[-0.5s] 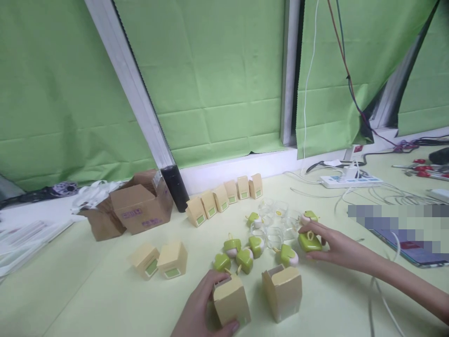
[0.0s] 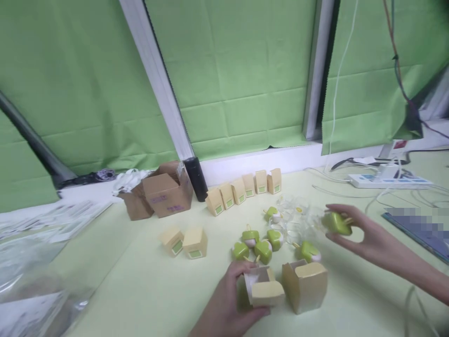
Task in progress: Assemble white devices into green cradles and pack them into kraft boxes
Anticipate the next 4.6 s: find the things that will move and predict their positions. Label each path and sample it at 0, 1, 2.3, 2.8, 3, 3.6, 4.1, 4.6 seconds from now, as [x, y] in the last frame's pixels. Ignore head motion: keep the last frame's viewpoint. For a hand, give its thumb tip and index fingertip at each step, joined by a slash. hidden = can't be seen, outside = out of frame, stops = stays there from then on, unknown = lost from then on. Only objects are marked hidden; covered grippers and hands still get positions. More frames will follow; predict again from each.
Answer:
small kraft box: [264, 288] [254, 287] [213, 285] [196, 276] stops
small kraft box: [305, 286] [305, 286] [305, 286] [305, 286] [305, 286] [295, 294] [294, 293] [299, 300]
green and white device: [338, 224] [251, 279] hidden hidden hidden hidden hidden hidden
green and white device: [309, 252] [309, 252] [309, 252] [315, 239] [301, 220] [310, 249] [327, 233] [330, 245]
clear plastic cradle: hidden hidden [293, 235] [293, 235] [293, 235] [293, 235] [293, 235] [325, 257]
left hand: [260, 312]/[249, 270] [258, 302]/[239, 261] [211, 296]/[207, 278] unknown
right hand: [326, 234]/[326, 210] [256, 293]/[246, 276] [307, 215]/[307, 222] [310, 241]/[301, 230] [303, 227]/[291, 215] [319, 257]/[298, 239] [334, 240]/[317, 226] [338, 259]/[322, 235]

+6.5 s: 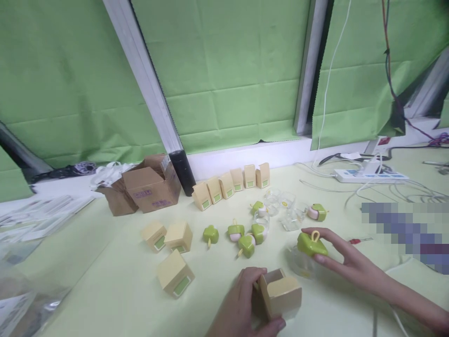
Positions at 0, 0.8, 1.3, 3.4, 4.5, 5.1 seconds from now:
small kraft box: [281, 295] [282, 293] [273, 287] [139, 275] stops
green and white device: [311, 245] [297, 241] [271, 275] hidden hidden hidden
green and white device: [257, 232] [257, 232] [257, 232] [257, 232] [264, 233] [277, 285]
clear plastic cradle: [303, 262] [291, 253] hidden hidden hidden hidden
clear plastic cradle: [291, 220] [291, 220] [291, 220] [281, 265] [272, 290] [269, 296]
left hand: [274, 329]/[266, 276] [275, 329]/[263, 276] [272, 314]/[253, 265] unknown
right hand: [315, 256]/[304, 231] [300, 259]/[287, 232] [282, 277]/[266, 268] [289, 277]/[272, 263] [269, 243]/[258, 229] [281, 304]/[263, 274]

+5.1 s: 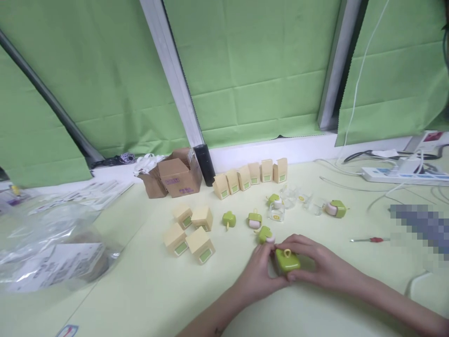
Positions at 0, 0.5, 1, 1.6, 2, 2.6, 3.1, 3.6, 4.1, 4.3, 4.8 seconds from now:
small kraft box: [221, 186] [221, 186] [227, 179] [309, 267] [311, 262] [306, 256] [304, 258] [127, 242] [144, 254] stops
small kraft box: [232, 182] [232, 182] [232, 182] [232, 182] [232, 182] [232, 182] [232, 182] [232, 182] [230, 186] [253, 221] [279, 268]
green and white device: [287, 261] [288, 261] [297, 255] [310, 247] [306, 249] hidden hidden hidden hidden hidden hidden
clear plastic cradle: [279, 267] hidden hidden [304, 252] hidden hidden hidden hidden hidden hidden hidden
left hand: [296, 283]/[282, 248] [248, 218]/[241, 199] [232, 186]/[226, 175] [306, 281]/[288, 244] [307, 274]/[297, 249] [310, 278]/[289, 244] [312, 279]/[299, 245] [122, 243]/[113, 239] unknown

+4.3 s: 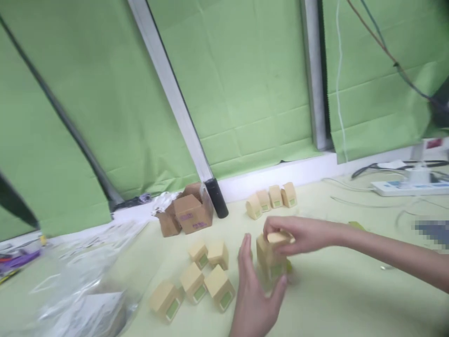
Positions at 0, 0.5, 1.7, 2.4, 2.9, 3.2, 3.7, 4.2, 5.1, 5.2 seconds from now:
small kraft box: [272, 255] [313, 311] [316, 310] [308, 295] [302, 293] [299, 287] [299, 290] [298, 292] [255, 284] [255, 284]
small kraft box: [254, 207] [254, 207] [254, 207] [254, 207] [254, 207] [254, 207] [254, 207] [254, 207] [290, 276] [310, 290]
green and white device: [287, 271] [286, 268] [298, 237] [301, 285] hidden hidden hidden hidden hidden hidden
left hand: [273, 273]/[251, 243] outside/[302, 301] outside/[303, 303] [313, 316]/[288, 283] [307, 310]/[294, 288] [305, 305]/[287, 288] [305, 306]/[281, 275] [308, 311]/[282, 272] [296, 302]/[267, 248] [313, 307]/[285, 252]
right hand: [278, 250]/[271, 241] [290, 281]/[280, 261] [298, 246]/[296, 239] [310, 297]/[304, 293] [299, 286]/[298, 279] [298, 267]/[284, 266] [288, 270]/[280, 273] [287, 272]/[281, 267] [293, 248]/[290, 245] unknown

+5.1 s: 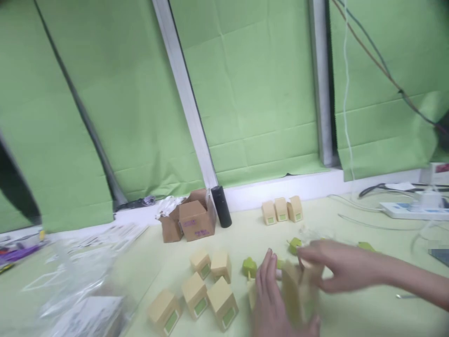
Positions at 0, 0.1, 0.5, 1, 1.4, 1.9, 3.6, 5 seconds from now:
small kraft box: [300, 290] [322, 308] [341, 330] outside outside outside [337, 331] [309, 284]
green and white device: [295, 246] [295, 246] [295, 246] [295, 246] [295, 246] [298, 246] [342, 288] hidden
clear plastic cradle: [311, 239] [311, 239] [311, 238] [319, 275] [320, 283] [318, 285] [324, 304] hidden
left hand: [306, 321]/[275, 259] [324, 328]/[294, 265] outside/[322, 313] outside/[333, 335] outside outside/[340, 331] [319, 314]/[307, 295] [312, 295]/[296, 254]

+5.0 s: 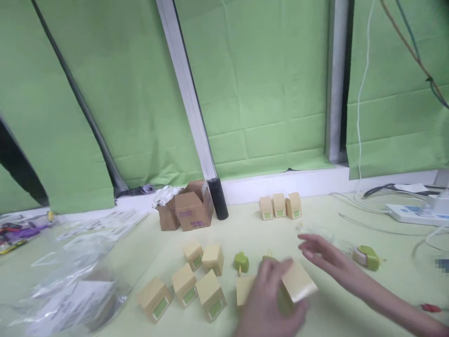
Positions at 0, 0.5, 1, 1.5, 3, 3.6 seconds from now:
small kraft box: [296, 286] [226, 240] stops
small kraft box: [266, 208] [264, 208] [326, 322] [332, 332] [312, 317] [319, 319]
green and white device: [269, 259] [269, 259] [269, 259] [285, 256] [303, 297] hidden
clear plastic cradle: [322, 235] [322, 235] [322, 235] [322, 235] [294, 308] hidden
left hand: [297, 298]/[286, 254] [234, 226]/[229, 217] outside/[312, 307] outside/[317, 324] outside/[293, 306] outside/[306, 312]
right hand: [300, 247]/[293, 235] [257, 204]/[256, 198] [295, 253]/[291, 253] [286, 259]/[286, 249] [313, 319]/[294, 282] [319, 298]/[316, 304]

